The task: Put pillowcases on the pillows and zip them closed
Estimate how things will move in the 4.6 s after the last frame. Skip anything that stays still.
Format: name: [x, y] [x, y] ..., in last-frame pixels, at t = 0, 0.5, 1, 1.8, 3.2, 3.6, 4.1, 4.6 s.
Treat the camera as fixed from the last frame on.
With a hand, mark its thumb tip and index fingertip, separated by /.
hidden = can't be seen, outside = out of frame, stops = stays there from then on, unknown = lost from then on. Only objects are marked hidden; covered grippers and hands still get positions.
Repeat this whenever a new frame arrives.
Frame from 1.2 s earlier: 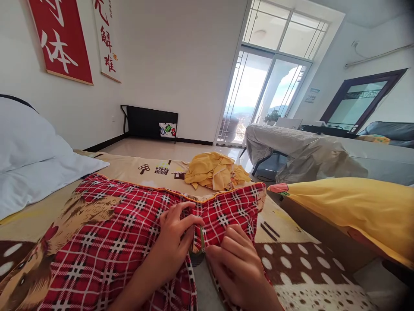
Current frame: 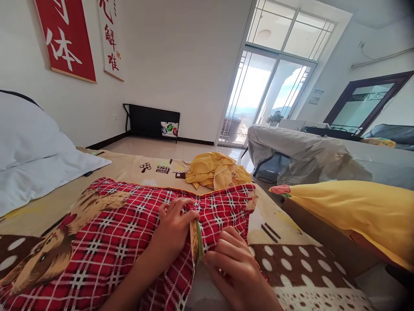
pillow in red plaid pillowcase: [136, 244] [135, 246] [136, 248] [132, 250] [131, 252] stops
left hand: [186, 217]/[200, 218] [179, 212]/[191, 208] [207, 238]/[222, 236] [190, 215]/[200, 218] [212, 259]/[208, 256] [203, 252]/[202, 260] [205, 241]/[223, 233] [201, 242]/[214, 249]
right hand: [211, 255]/[206, 267] [210, 256]/[208, 268] [216, 240]/[213, 250] [208, 244]/[211, 257] [224, 241]/[219, 247] [223, 234]/[219, 240] [223, 240]/[216, 245] [218, 244]/[212, 249]

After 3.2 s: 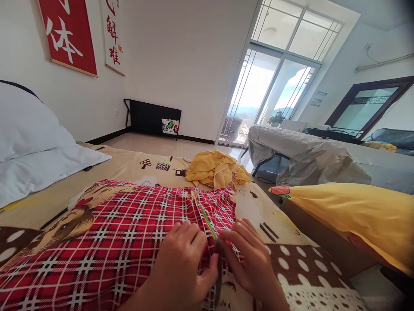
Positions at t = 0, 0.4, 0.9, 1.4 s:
left hand: [213, 256]/[208, 253] [203, 249]/[202, 257] [206, 238]/[223, 230] [202, 239]/[215, 247]

